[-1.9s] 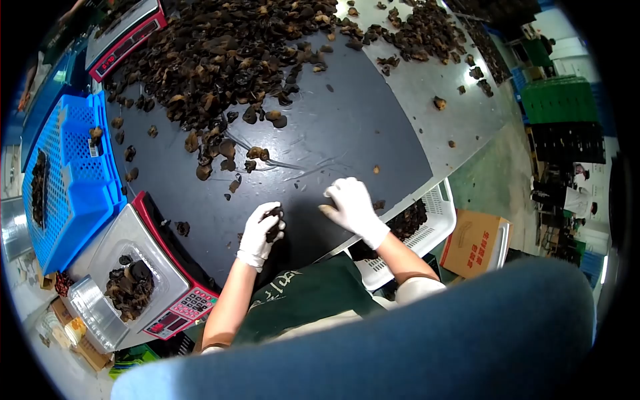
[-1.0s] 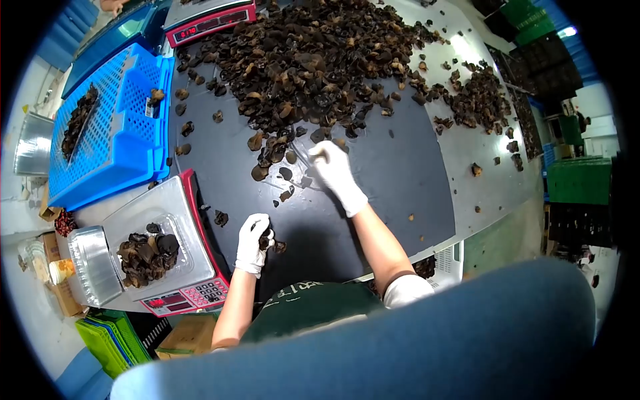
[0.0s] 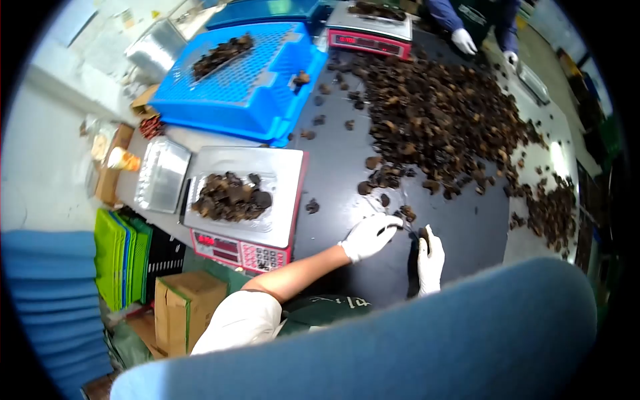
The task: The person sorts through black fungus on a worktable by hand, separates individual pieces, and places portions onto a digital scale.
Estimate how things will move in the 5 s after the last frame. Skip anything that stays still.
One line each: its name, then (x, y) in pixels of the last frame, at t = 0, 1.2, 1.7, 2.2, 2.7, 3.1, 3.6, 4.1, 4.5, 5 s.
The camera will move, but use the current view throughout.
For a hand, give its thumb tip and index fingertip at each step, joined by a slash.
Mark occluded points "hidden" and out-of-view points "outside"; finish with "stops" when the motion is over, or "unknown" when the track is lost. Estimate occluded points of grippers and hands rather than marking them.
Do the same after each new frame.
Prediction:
clear plastic tray full of black fungus: (233, 195) (233, 195) (233, 195) (233, 195) (233, 195) (228, 197) (233, 196) (222, 136) (240, 83) (237, 70)
handful of black fungus: (384, 231) (167, 191) hidden hidden hidden hidden hidden hidden hidden hidden
left hand: (392, 228)/(398, 222) (179, 186)/(179, 182) (199, 199)/(197, 195) (223, 195)/(220, 176) (185, 203)/(182, 193) (190, 206)/(191, 197) (192, 208)/(194, 197) (181, 158)/(184, 148) (199, 107)/(201, 102) (220, 182)/(224, 162)
right hand: (422, 240)/(423, 231) (295, 212)/(300, 197) (279, 219)/(281, 205) (277, 220)/(280, 208) (276, 217)/(286, 200) (269, 207)/(269, 185) (279, 205)/(285, 187) (267, 140)/(270, 126) (271, 79)/(280, 73) (248, 168)/(232, 168)

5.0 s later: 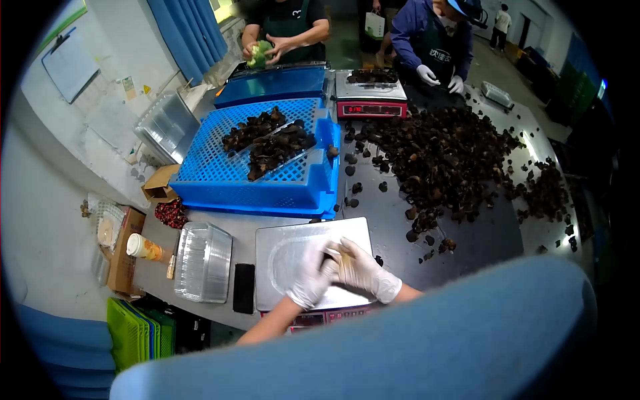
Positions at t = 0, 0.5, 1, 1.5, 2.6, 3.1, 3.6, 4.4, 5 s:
clear plastic tray: hidden (206, 261) (204, 259) (317, 268) (323, 277) stops
small clump of black fungus: (333, 258) (402, 295) (385, 294) (373, 285) (348, 283) (345, 289) stops
left hand: (329, 256)/(325, 237) (205, 272)/(199, 270) (199, 268)/(200, 271) (309, 303)/(308, 301) (392, 313)/(396, 302) (416, 304)/(415, 281) (418, 305)/(417, 298) (415, 296)/(416, 299) (415, 298)/(417, 300)
right hand: (341, 239)/(322, 243) (411, 278)/(403, 278) (399, 285)/(388, 286) (383, 280)/(376, 286) (450, 292)/(450, 283) (426, 302)/(428, 282) (427, 299)/(422, 294) (435, 295)/(430, 292) (432, 300)/(428, 298)

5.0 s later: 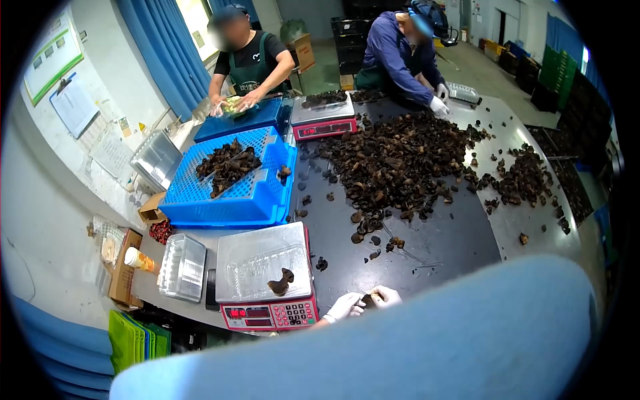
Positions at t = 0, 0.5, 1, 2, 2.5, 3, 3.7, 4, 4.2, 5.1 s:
left hand: (358, 295)/(363, 297) (359, 296)/(364, 299) (360, 296)/(364, 300) (359, 297)/(364, 300) (362, 300)/(364, 297) (361, 296)/(364, 293) (362, 247)/(358, 240) (362, 236)/(362, 219) (354, 236)/(355, 219) (362, 224)/(360, 217)
right hand: (372, 295)/(369, 293) (370, 297)/(366, 294) (370, 296)/(366, 294) (370, 298)/(367, 297) (371, 298)/(369, 295) (371, 296)/(369, 293) (378, 242)/(384, 221) (371, 230)/(371, 213) (381, 227)/(377, 222) (404, 226)/(404, 223)

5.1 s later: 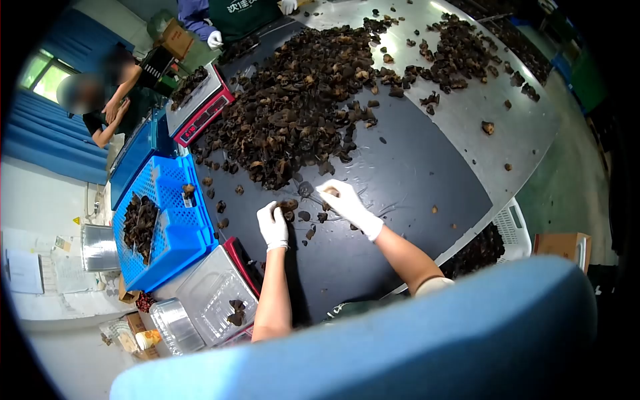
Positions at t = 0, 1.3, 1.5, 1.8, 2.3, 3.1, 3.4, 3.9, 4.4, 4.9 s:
handful of black fungus: (287, 210) (296, 264) (297, 270) (309, 273) (311, 274) (314, 275) (332, 271) (347, 284) stops
black fungus piece: hidden (324, 235) (329, 253) (328, 272) (348, 267) (361, 272) (378, 285) (374, 295) (373, 297) (401, 292)
left hand: (279, 209)/(273, 202) (270, 258)/(281, 248) (284, 260)/(289, 253) (305, 269)/(302, 262) (309, 269)/(308, 262) (313, 269)/(311, 261) (334, 268)/(331, 259) (352, 280)/(350, 269) (352, 280)/(350, 268) (342, 270)/(346, 263)
right hand: (320, 195)/(319, 190) (327, 219)/(315, 221) (322, 235)/(322, 244) (315, 280)/(318, 274) (335, 272)/(333, 264) (346, 280)/(342, 276) (361, 291)/(362, 281) (363, 296)/(368, 289) (360, 298)/(367, 290) (389, 297)/(390, 294)

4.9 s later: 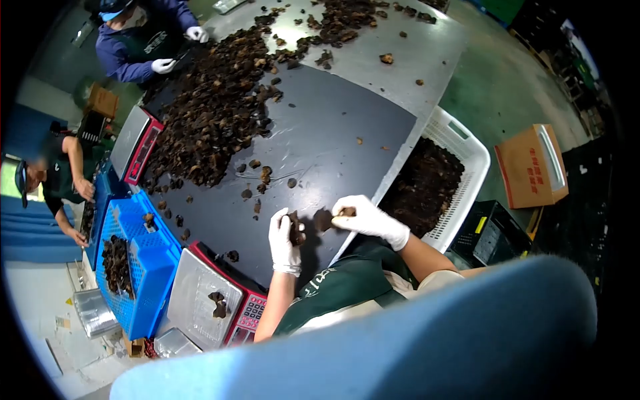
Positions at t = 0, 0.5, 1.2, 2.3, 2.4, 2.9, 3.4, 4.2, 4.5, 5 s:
handful of black fungus: (296, 231) (304, 225) (327, 224) (202, 312) (203, 311) hidden hidden (202, 314) stops
black fungus piece: (346, 212) (431, 202) hidden hidden hidden hidden hidden hidden hidden hidden
left hand: (284, 216)/(287, 210) (291, 211)/(303, 208) (316, 211)/(329, 209) (199, 310)/(188, 308) (206, 304)/(196, 302) (393, 229)/(396, 214) (370, 198)/(370, 184) (276, 208)/(242, 203) (297, 186)/(268, 170) (318, 190)/(295, 166)
right hand: (337, 221)/(338, 219) (428, 187)/(420, 187) (331, 212)/(322, 191) (381, 179)/(385, 181) (380, 184)/(388, 185) (388, 201)/(390, 197) (392, 178)/(400, 161) (245, 182)/(235, 167) (268, 179)/(272, 175) (407, 139)/(403, 137)

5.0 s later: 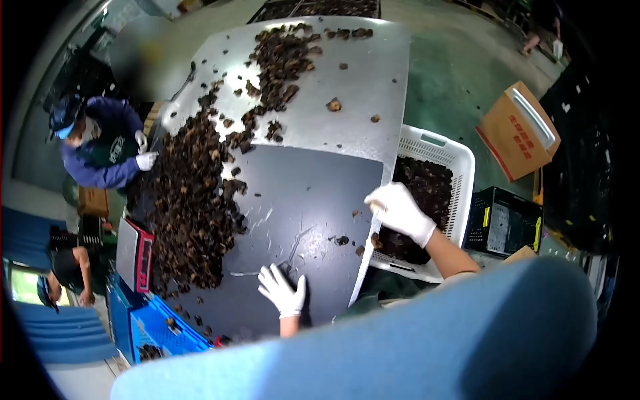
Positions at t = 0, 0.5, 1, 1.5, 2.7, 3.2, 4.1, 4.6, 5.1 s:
loose heap of black fungus: (281, 63) (281, 63) (281, 63) (281, 63) (281, 63) (281, 63) (259, 89) (191, 180) hidden
left hand: (306, 276)/(277, 263) (387, 264)/(387, 240) (318, 326)/(293, 324) (349, 299)/(345, 285) (265, 245)/(245, 238) (274, 172)/(261, 157) (265, 157)/(249, 147) (269, 159)/(252, 149) (264, 155)/(248, 148)
right hand: (372, 210)/(369, 207) (358, 260)/(353, 238) (322, 272)/(312, 257) (373, 191)/(378, 169) (265, 98)/(266, 92) (228, 140)/(219, 134) (251, 71)/(250, 66) (171, 193)/(160, 187) (213, 140)/(208, 135)

